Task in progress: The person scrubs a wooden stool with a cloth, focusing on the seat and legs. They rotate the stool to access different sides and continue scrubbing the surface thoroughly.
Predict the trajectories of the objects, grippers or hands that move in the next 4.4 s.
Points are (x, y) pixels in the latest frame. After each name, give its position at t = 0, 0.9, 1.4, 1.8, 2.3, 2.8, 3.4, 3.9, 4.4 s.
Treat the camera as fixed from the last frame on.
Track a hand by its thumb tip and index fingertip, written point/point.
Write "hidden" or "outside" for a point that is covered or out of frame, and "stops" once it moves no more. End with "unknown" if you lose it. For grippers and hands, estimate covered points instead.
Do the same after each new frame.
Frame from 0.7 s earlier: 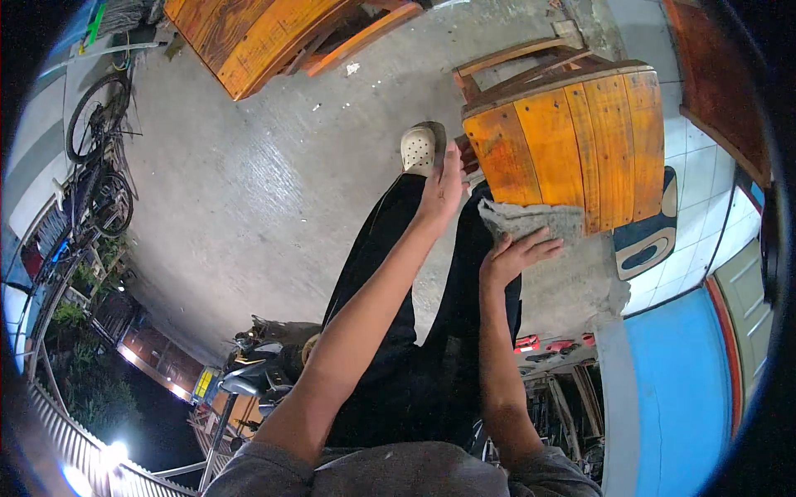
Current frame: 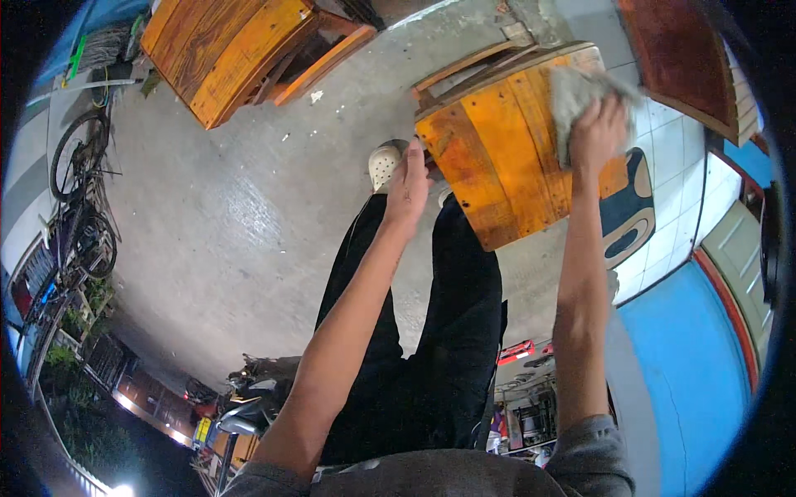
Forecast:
orange wooden stool: (516, 143) (516, 143) (515, 135) (510, 54) (514, 27) (505, 39) stops
grey cleaning cloth: (590, 109) (566, 170) (591, 117) (586, 29) (512, 88) (616, 290) (720, 246) hidden hidden
left hand: (415, 139)/(416, 151) (407, 145)/(416, 143) (397, 121)/(419, 120) (380, 22)/(408, 39) (426, 72)/(409, 83) (634, 281)/(617, 259) (738, 234)/(727, 230) unknown
right hand: (580, 102)/(597, 85) (554, 185)/(565, 161) (606, 82)/(595, 99) (602, 1)/(595, 25) (501, 120)/(500, 88) (634, 296)/(627, 277) (721, 254)/(722, 223) unknown

